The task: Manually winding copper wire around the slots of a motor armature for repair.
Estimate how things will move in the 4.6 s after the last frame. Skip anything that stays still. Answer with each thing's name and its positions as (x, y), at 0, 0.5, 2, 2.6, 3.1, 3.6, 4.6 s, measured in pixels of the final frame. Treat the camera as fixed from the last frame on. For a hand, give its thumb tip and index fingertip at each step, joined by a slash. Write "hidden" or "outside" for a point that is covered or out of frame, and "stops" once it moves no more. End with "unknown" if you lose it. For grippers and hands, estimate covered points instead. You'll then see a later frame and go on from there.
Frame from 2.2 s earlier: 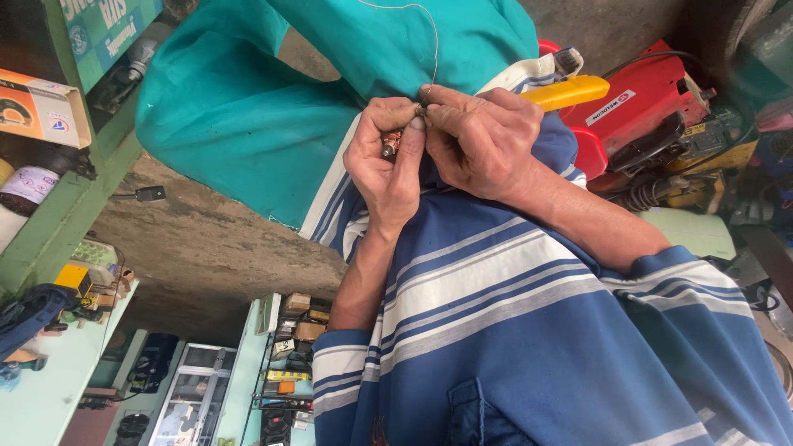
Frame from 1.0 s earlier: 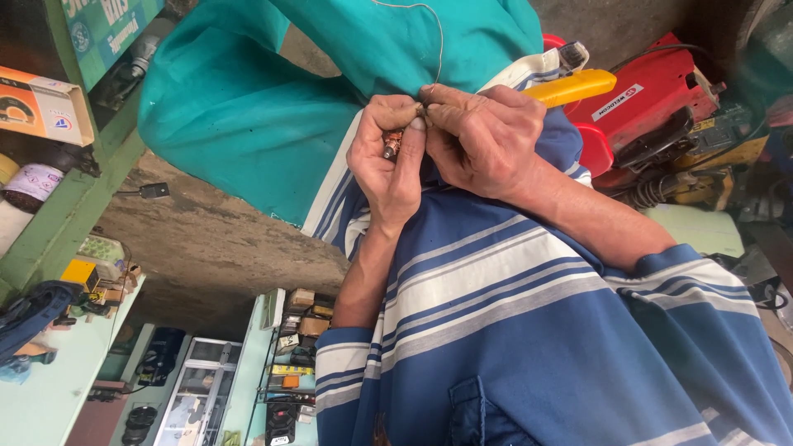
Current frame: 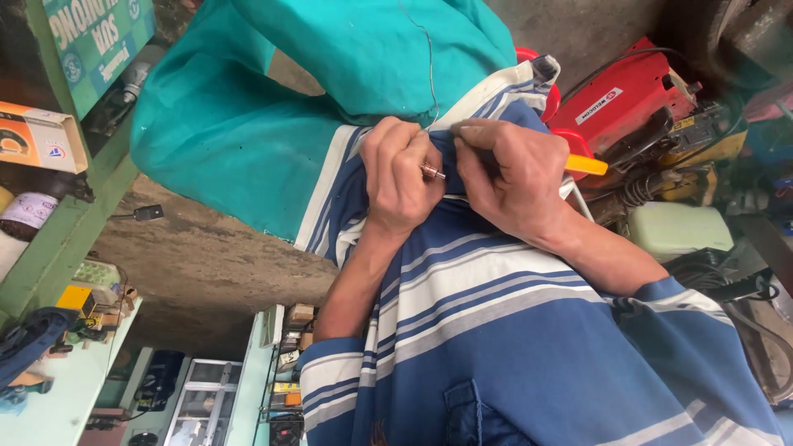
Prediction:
small motor armature: (421, 167) (437, 164) (433, 163) (436, 161) (436, 159) (437, 157) (427, 156)
yellow utility knife: (575, 162) (571, 144) (562, 137) stops
length of copper wire: (431, 72) (437, 54) (432, 59) (435, 57) stops
left hand: (427, 128)/(429, 129) (438, 126)/(442, 126) (441, 127)/(445, 122) (446, 124)/(449, 121) (448, 123)/(449, 122) (448, 121)/(450, 122) (442, 124)/(443, 129)
right hand: (462, 132)/(463, 133) (448, 123)/(451, 133) stops

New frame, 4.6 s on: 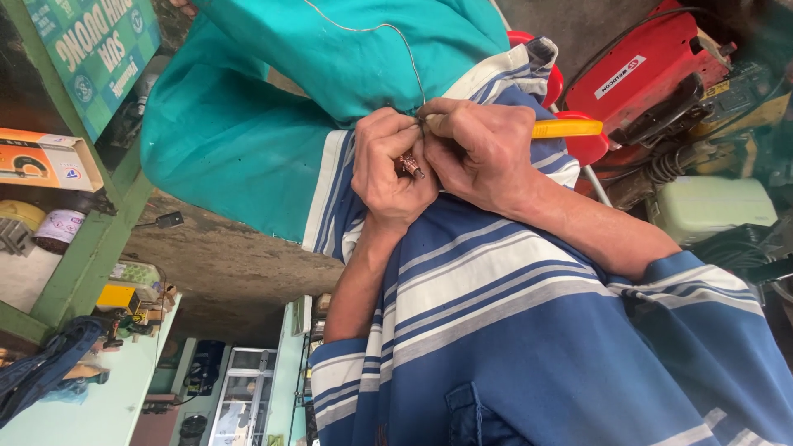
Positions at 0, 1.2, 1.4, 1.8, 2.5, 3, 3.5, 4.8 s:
small motor armature: (406, 162) (396, 157) (389, 167) (389, 258) (311, 261) (333, 228) (362, 230) (366, 218)
yellow utility knife: (551, 128) (556, 119) (560, 138) (551, 250) hidden hidden hidden hidden
length of copper wire: (411, 57) (417, 46) (416, 66) (415, 195) (337, 244) hidden hidden (360, 192)
left hand: (418, 130)/(422, 134) (416, 123)/(420, 132) (413, 140)/(415, 146) (416, 252)/(414, 251) (335, 260)/(335, 257) (352, 228)/(347, 219) (350, 215)/(353, 195) (338, 204)/(353, 191)
right hand: (425, 121)/(431, 128) (428, 117)/(434, 128) (439, 132)/(446, 140) (421, 207)/(418, 221) (248, 271)/(210, 256) (345, 242)/(326, 232) (352, 222)/(338, 216) (357, 204)/(366, 191)

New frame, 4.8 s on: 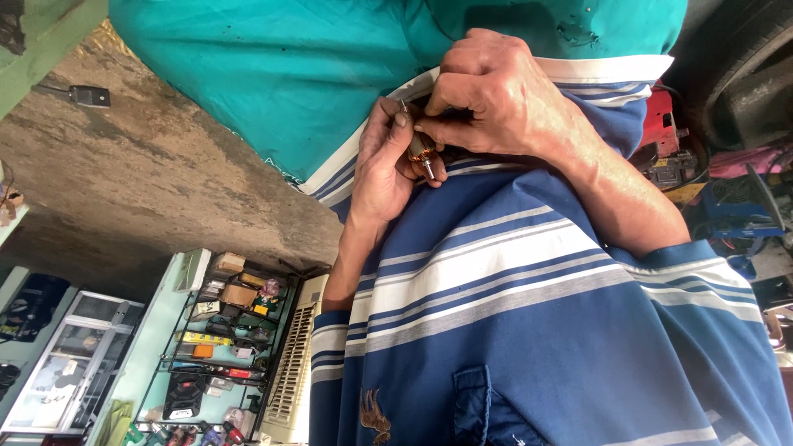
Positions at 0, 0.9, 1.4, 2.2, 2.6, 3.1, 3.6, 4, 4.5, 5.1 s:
small motor armature: (419, 144) (415, 133) (414, 130) (406, 128) (409, 128) (415, 126) (410, 130) (404, 133) (404, 144) (401, 133)
length of copper wire: (429, 111) (421, 103) (417, 103) (437, 32) (441, 34) (448, 31) (444, 29) (446, 32) (446, 33) (449, 18)
left hand: (400, 116)/(412, 111) (402, 111)/(415, 101) (402, 114)/(411, 99) (423, 152)/(415, 103) (415, 155)/(410, 99) (416, 147)/(410, 111) (417, 148)/(412, 119) (417, 148)/(417, 114) (412, 156)/(413, 142) (417, 143)/(412, 107)
right hand: (422, 123)/(444, 109) (431, 112)/(434, 99) (428, 113)/(438, 103) (430, 113)/(432, 103) (434, 110)/(436, 100) (439, 103)/(444, 97) (440, 107)/(443, 95) (436, 111)/(437, 95) (434, 124)/(433, 116) (412, 94)/(427, 97)

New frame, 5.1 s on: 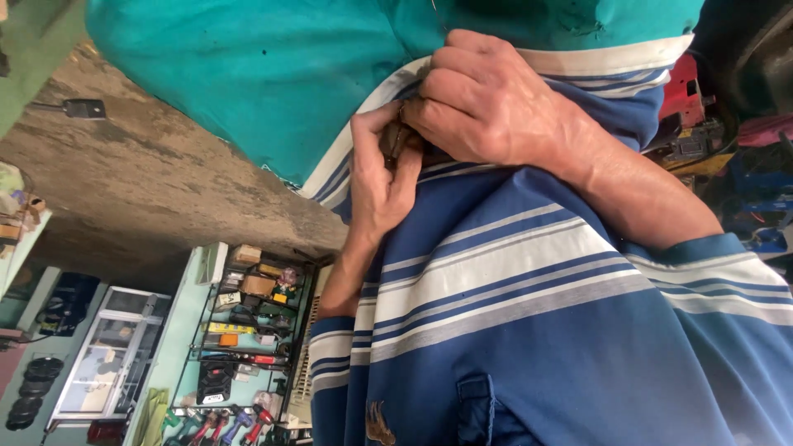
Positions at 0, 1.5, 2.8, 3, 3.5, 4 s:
small motor armature: (396, 140) (385, 124) (464, 71) (516, 64) (527, 56) (490, 63)
length of copper wire: (437, 17) (425, 6) outside outside outside outside
thin bamboo stick: hidden hidden hidden hidden (586, 62) (526, 66)
left hand: (414, 149)/(406, 112) (380, 137)/(382, 92) (488, 91)/(480, 58) (547, 73)/(537, 31) (557, 62)/(551, 38) (520, 58)/(511, 48)
right hand: (403, 104)/(419, 106) (411, 120)/(405, 112) unknown

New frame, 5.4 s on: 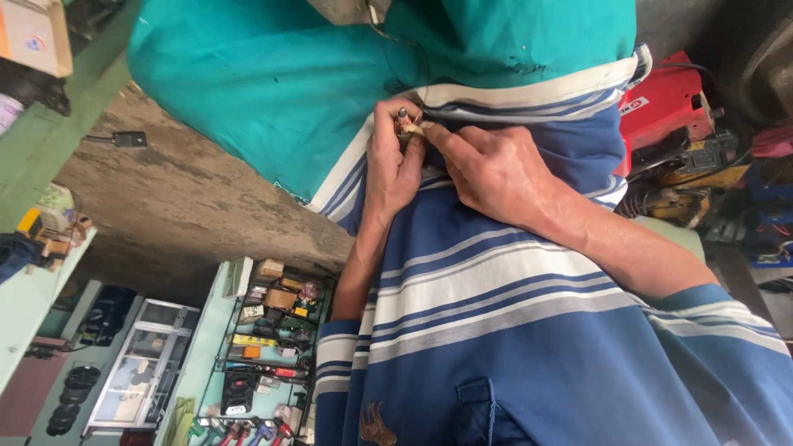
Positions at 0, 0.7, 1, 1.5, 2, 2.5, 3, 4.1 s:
small motor armature: (405, 129) (398, 129) (387, 124) (394, 133) (400, 138) (396, 142) (386, 142) (375, 141)
length of copper wire: (426, 64) (423, 73) (427, 79) (414, 48) (444, 54) (441, 61) (435, 46) (453, 72)
thin bamboo stick: (420, 130) (423, 135) (425, 143) (437, 104) (446, 96) (447, 106) (456, 93) (435, 162)
left hand: (417, 130)/(418, 116) (422, 130)/(415, 112) (410, 134)/(397, 107) (412, 148)/(398, 114) (418, 151)/(402, 118) (414, 157)/(400, 128) (377, 148)/(387, 120) (362, 145)/(376, 120)
right hand: (451, 144)/(427, 131) (450, 145)/(437, 139) (442, 153)/(436, 139) (413, 134)/(423, 109) (418, 129)/(447, 128) (414, 135)/(448, 138) (423, 131)/(437, 126) (417, 155)/(399, 149)

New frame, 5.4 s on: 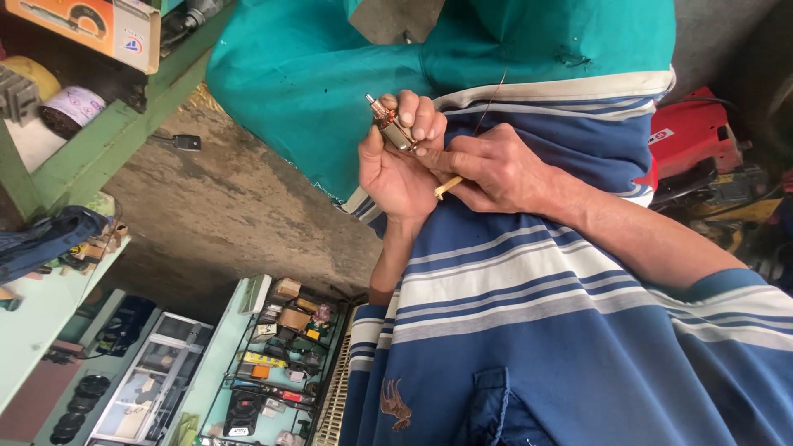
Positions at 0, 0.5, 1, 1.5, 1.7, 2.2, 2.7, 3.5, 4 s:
small motor armature: (392, 128) (370, 134) (352, 133) (346, 132) (345, 132) (358, 122) (363, 113) (368, 103) (367, 106)
length of copper wire: (488, 102) (431, 76) (406, 65) (399, 65) (402, 62) (412, 55) (415, 52) (419, 63) (418, 62)
thin bamboo stick: (450, 185) (453, 182) (405, 118) (381, 132) (383, 131) (384, 117) (388, 114) (393, 107) (391, 107)
left hand: (373, 124)/(388, 108) (335, 128)/(355, 123) (311, 141)/(341, 122) (314, 141)/(342, 133) (299, 146)/(348, 133) (319, 122)/(358, 123) (329, 105)/(366, 110) (319, 89)/(364, 101) (315, 90)/(364, 104)
right hand: (435, 176)/(434, 172) (437, 182)/(423, 153) (419, 143)/(401, 110) (413, 144)/(393, 128) (414, 145)/(395, 127) (421, 144)/(394, 119) (420, 129)/(398, 115) stops

